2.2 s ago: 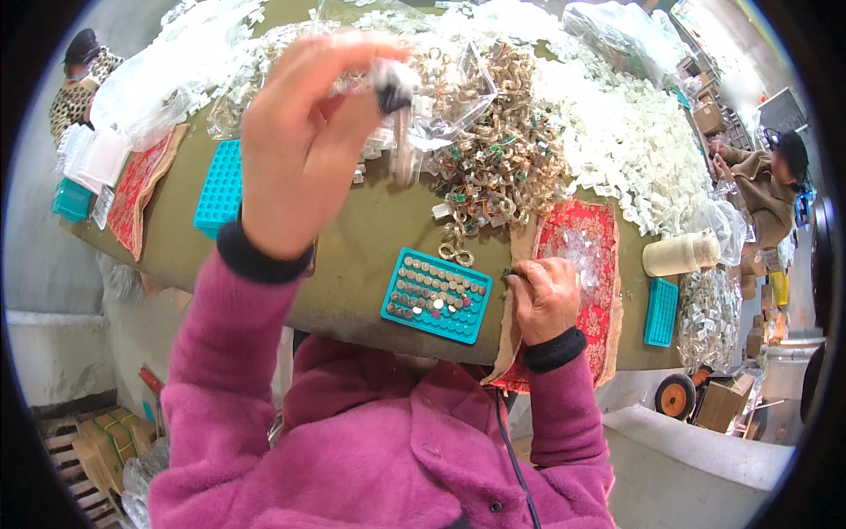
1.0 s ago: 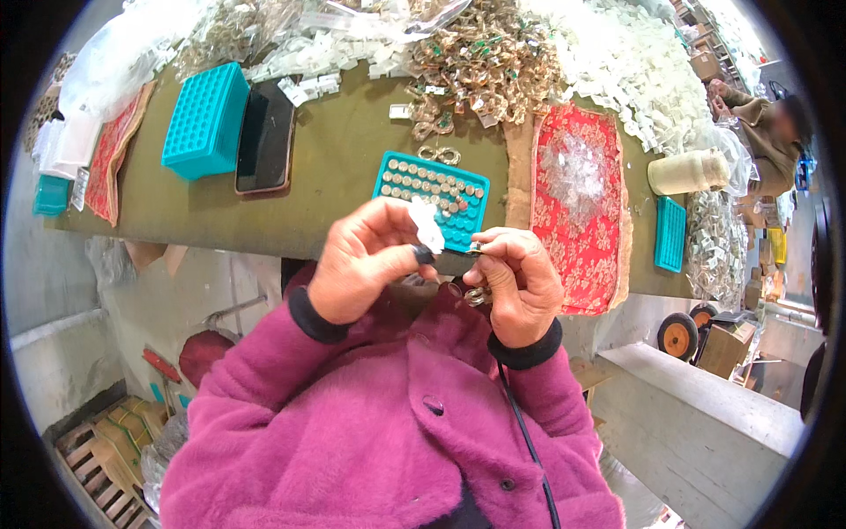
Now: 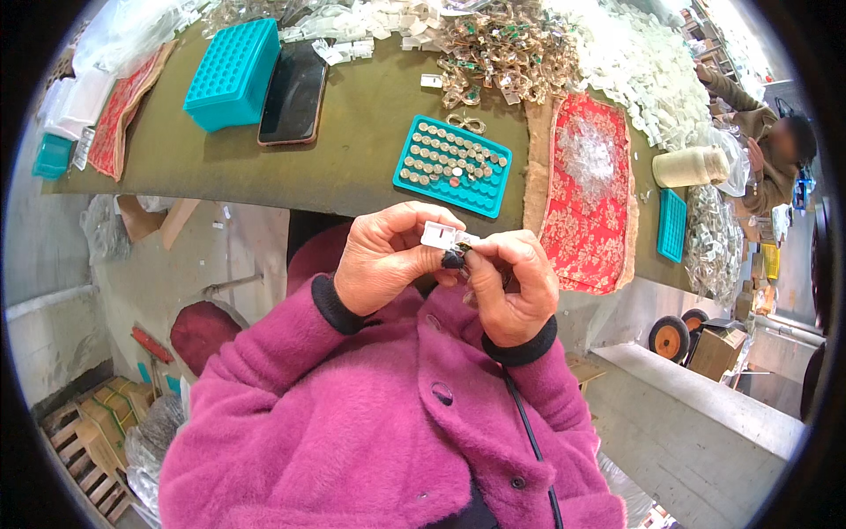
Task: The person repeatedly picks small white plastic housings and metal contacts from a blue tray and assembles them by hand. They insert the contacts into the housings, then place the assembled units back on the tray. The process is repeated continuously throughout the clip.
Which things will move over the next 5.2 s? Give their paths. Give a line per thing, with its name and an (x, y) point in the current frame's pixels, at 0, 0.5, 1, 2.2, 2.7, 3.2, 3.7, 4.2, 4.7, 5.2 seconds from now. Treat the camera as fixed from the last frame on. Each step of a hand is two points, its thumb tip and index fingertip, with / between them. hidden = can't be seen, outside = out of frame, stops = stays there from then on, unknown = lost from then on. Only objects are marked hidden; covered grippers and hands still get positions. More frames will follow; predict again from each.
white plastic battery housing: (444, 237) (446, 232) (444, 224) (440, 234) (396, 216) (413, 206) (428, 202) (459, 230) (439, 209) (452, 216)
coiled LED wire with circuit board: (469, 288) (473, 283) (495, 263) (491, 257) (469, 244) (447, 231) (454, 234) (454, 240) (454, 247) (458, 265)
left hand: (448, 254)/(457, 223) (449, 247)/(457, 219) (446, 237)/(454, 210) (431, 242)/(455, 230) (400, 221)/(415, 212) (418, 226)/(429, 208) (432, 223)/(441, 201) (442, 249)/(459, 225) (436, 237)/(446, 211) (446, 244)/(458, 218)
right hand: (468, 258)/(477, 243) (468, 257)/(467, 239) (472, 250)/(483, 238) (470, 251)/(472, 254) (477, 210)/(484, 186) (458, 187)/(468, 172) (476, 178)/(479, 169) (465, 244)/(463, 249) (487, 198)/(488, 189) (463, 235)/(465, 225)

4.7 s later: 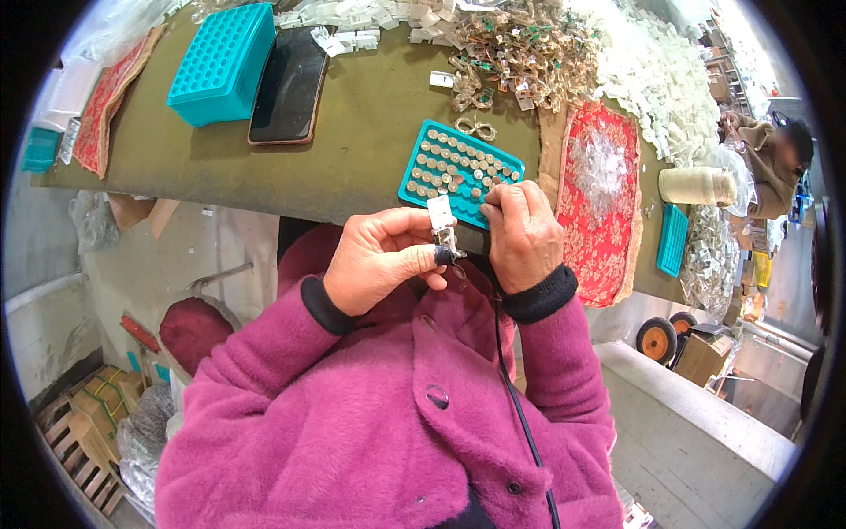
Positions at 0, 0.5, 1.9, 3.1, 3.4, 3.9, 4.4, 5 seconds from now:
white plastic battery housing: (443, 221) (457, 230) (465, 250) (466, 263) (470, 267) (482, 276) (486, 273) (483, 269)
coiled LED wire with circuit board: (457, 262) (461, 283) hidden (458, 320) (475, 320) hidden hidden (459, 301)
left hand: (440, 252)/(450, 223) (450, 260)/(463, 232) (451, 270)/(464, 248) (457, 277)/(471, 246) (462, 274)/(477, 247) (465, 281)/(487, 264) (479, 280)/(495, 262) (472, 282)/(478, 257)
right hand: (493, 208)/(495, 199) (467, 250)/(472, 243) (476, 265)/(474, 272) (474, 275)/(455, 289) (487, 273)/(467, 286) (490, 278)/(482, 289) (509, 274)/(500, 281) (571, 185)/(572, 178)

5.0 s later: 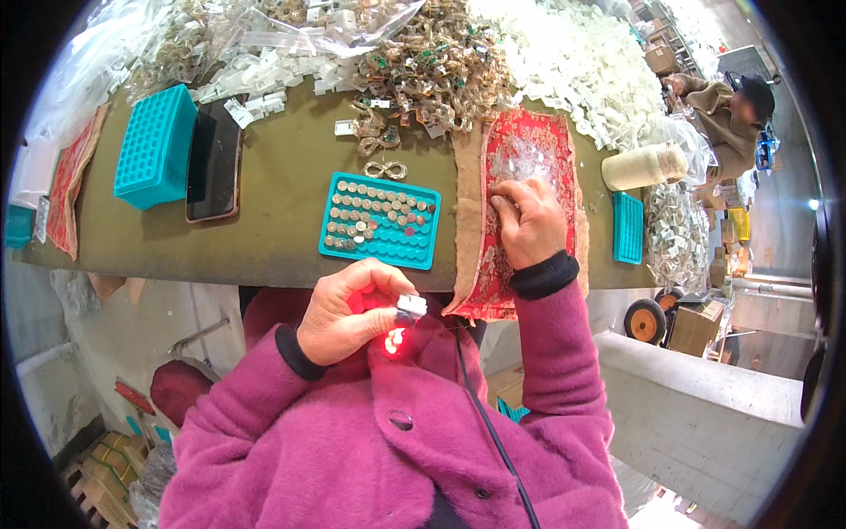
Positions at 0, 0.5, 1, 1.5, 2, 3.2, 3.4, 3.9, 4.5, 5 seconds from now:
white plastic battery housing: (412, 305) (418, 297) (413, 323) (410, 333) (403, 343) (408, 331) (410, 316) hidden hidden hidden
coiled LED wire with circuit board: (394, 340) (391, 332) (379, 355) (379, 370) (375, 376) (375, 371) (376, 354) hidden hidden hidden
coiled LED wire with circuit board: (386, 169) (386, 169) (386, 169) (386, 169) (386, 169) (386, 169) (386, 169) (386, 169) (384, 164) (463, 207)
left hand: (404, 320)/(405, 296) (408, 304)/(412, 278) (396, 323)/(412, 298) (395, 335)/(409, 323) (392, 337)/(405, 325) (394, 324)/(412, 315) (403, 312)/(417, 296) (352, 2)/outside (362, 141)/(365, 132) (438, 222)/(430, 211)
right hand: (500, 200)/(500, 194) (466, 283)/(467, 275) (432, 322)/(434, 322) (420, 338)/(425, 337) (416, 345)/(418, 341) (422, 330)/(423, 325) (421, 312)/(421, 304) (440, 258)/(439, 251) (456, 252)/(452, 247) (467, 239)/(478, 202)

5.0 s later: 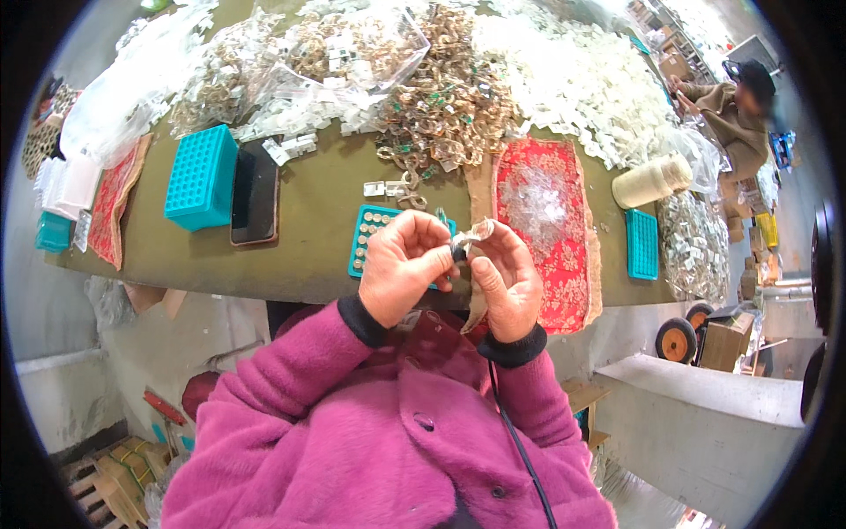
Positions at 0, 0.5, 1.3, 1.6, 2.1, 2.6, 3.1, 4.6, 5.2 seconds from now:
coiled LED wire with circuit board: (473, 233) (465, 283) (439, 327) (450, 321) (480, 285) (479, 289) (447, 327) (433, 338) (442, 330)
white plastic battery housing: (275, 151) (275, 151) (275, 151) (275, 151) (314, 205) (370, 276) (405, 308) (386, 320) (396, 328)
left hand: (451, 247)/(444, 237) (438, 281)/(442, 247) (414, 332)/(423, 323) (408, 330)/(417, 319) (276, 159)/(291, 144) (356, 245)/(348, 244) (399, 323)/(411, 303) (392, 335)/(393, 308) (397, 338)/(398, 314)
right hand: (479, 261)/(489, 228) (489, 284)/(483, 271) (440, 329)/(439, 320) (447, 325)/(446, 316) (471, 288)/(473, 278) (469, 290)/(472, 281) (422, 324)/(427, 313) (419, 330)/(421, 325) (420, 329)/(426, 324)

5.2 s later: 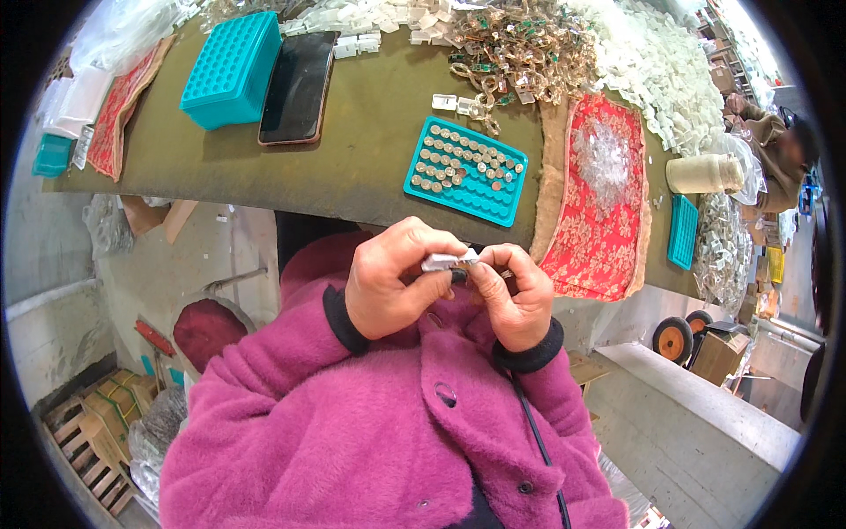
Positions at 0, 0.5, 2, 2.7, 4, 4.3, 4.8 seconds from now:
coiled LED wire with circuit board: (494, 272) (466, 268) (487, 264) (487, 272) hidden hidden hidden
white plastic battery housing: (449, 262) (429, 238) (472, 225) (479, 239) (467, 218) (471, 231) (482, 255)
left hand: (448, 274)/(456, 246) (426, 249)/(438, 237) (470, 249)/(482, 225) (471, 263)/(483, 237) (459, 249)/(464, 223) (460, 258)/(471, 234) (482, 276)/(492, 245)
right hand: (473, 267)/(479, 264) (487, 241)/(498, 226) (501, 240)/(507, 228) (492, 260)/(499, 247) (482, 242)/(483, 249) (483, 250)/(484, 263) (503, 268)/(487, 259)

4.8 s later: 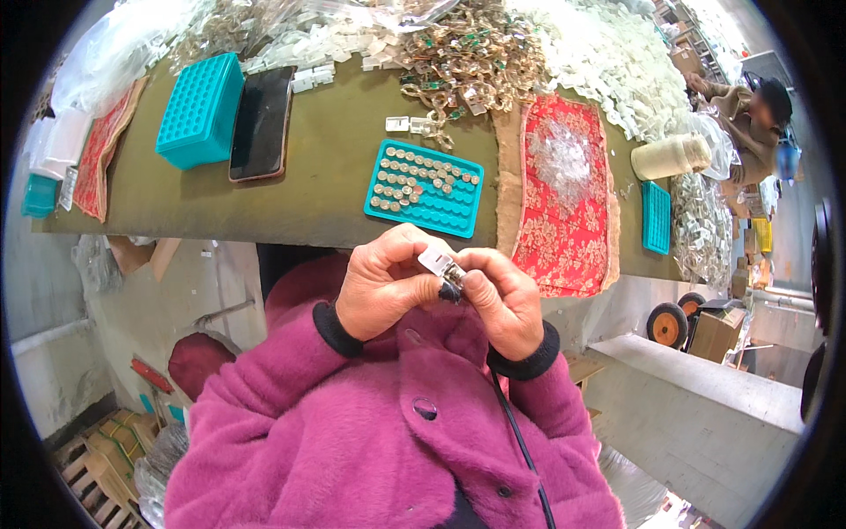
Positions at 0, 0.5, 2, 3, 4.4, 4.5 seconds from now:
coiled LED wire with circuit board: hidden (461, 335) (479, 303) (442, 294) (476, 275) (477, 275)
white plastic battery housing: (442, 266) (451, 277) (484, 275) (483, 267) (512, 249) (512, 249)
left hand: (446, 286)/(453, 255) (451, 285)/(456, 258) (473, 279)/(483, 262) (472, 269)/(479, 249) (499, 245)/(506, 234) (500, 246)/(507, 235)
right hand: (467, 277)/(451, 270) (459, 288)/(445, 298) (559, 221)/(562, 213) (553, 225)/(560, 219) (527, 261)/(532, 245) (528, 261)/(533, 245)

